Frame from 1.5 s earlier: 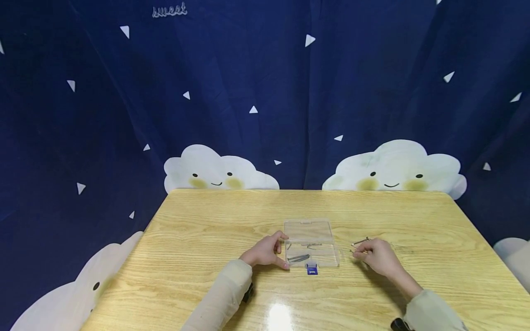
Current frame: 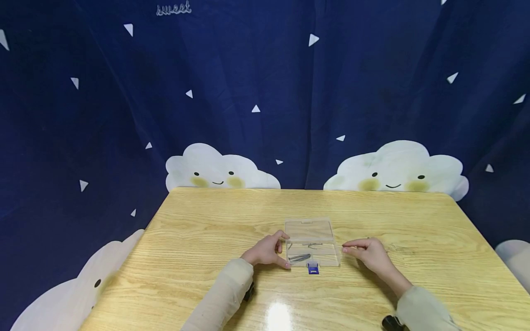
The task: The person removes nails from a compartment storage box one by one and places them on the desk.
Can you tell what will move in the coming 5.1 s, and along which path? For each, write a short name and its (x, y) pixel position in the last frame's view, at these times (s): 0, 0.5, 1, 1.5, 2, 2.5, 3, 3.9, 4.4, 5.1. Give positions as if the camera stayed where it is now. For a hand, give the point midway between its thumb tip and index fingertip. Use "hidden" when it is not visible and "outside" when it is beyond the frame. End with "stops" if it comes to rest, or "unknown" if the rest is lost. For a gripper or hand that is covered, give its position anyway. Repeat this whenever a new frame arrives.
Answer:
right hand: (344, 248) (324, 246) (320, 250) (310, 249) (296, 256) (294, 258) stops

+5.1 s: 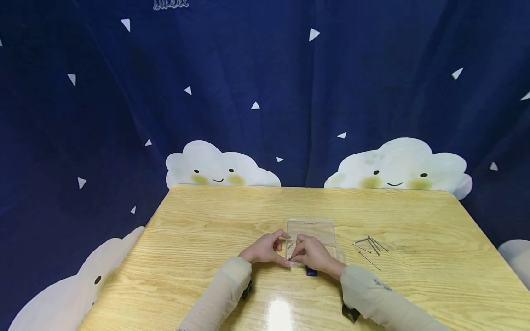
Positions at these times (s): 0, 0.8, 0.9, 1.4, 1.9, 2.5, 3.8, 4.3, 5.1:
long metal nail: (294, 258) (299, 251) (300, 249) (309, 247) (319, 248) (345, 248) (370, 255) (375, 260) (375, 260)
right hand: (292, 260) (294, 253) (295, 251) (304, 250) (320, 249) (340, 249) (365, 252) (367, 249) (348, 246)

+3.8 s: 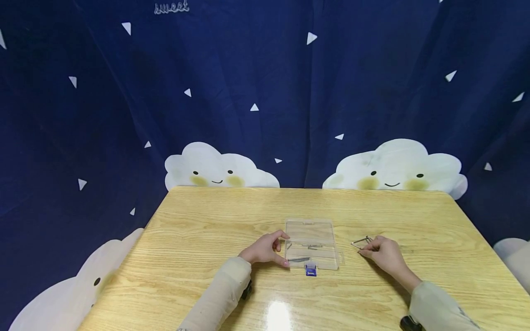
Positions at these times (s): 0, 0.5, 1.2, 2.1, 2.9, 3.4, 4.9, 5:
right hand: (363, 252) (365, 249) (346, 245) (319, 244) (298, 252) (294, 258) stops

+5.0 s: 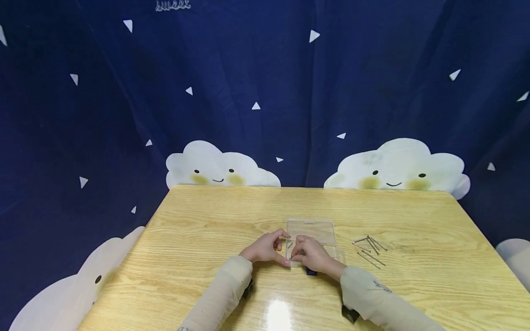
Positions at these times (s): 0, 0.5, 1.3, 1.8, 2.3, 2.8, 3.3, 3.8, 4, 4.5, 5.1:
long metal nail: (294, 258) (297, 253) (308, 247) (318, 249) (337, 253) (352, 256) (361, 258) (364, 260) (368, 263) stops
right hand: (293, 259) (293, 254) (303, 249) (318, 250) (333, 254) (347, 256) (358, 258) (363, 258) (365, 254) (360, 251) (339, 250)

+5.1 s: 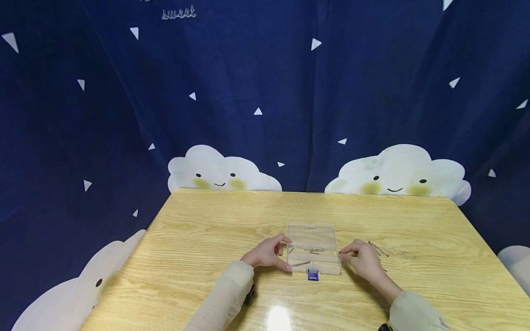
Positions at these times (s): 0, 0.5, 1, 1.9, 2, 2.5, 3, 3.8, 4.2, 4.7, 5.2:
long metal nail: (301, 264) (301, 264) (301, 264) hidden hidden hidden hidden hidden (292, 262) (294, 254) (297, 249)
right hand: (340, 255) (327, 254) (314, 253) (296, 261) (295, 262) (294, 263) (293, 263) (290, 262) (290, 262) (290, 259) (291, 253)

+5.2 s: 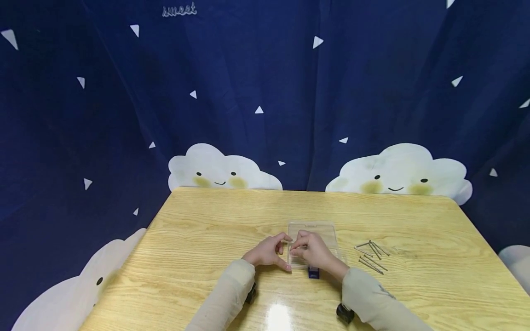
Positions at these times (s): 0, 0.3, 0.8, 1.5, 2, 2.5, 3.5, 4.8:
long metal nail: (298, 248) (300, 247) (314, 247) (342, 254) (360, 257) (365, 263) hidden hidden
right hand: (292, 252) (295, 250) (308, 249) (334, 255) (353, 259) (359, 261) (336, 247) (314, 251)

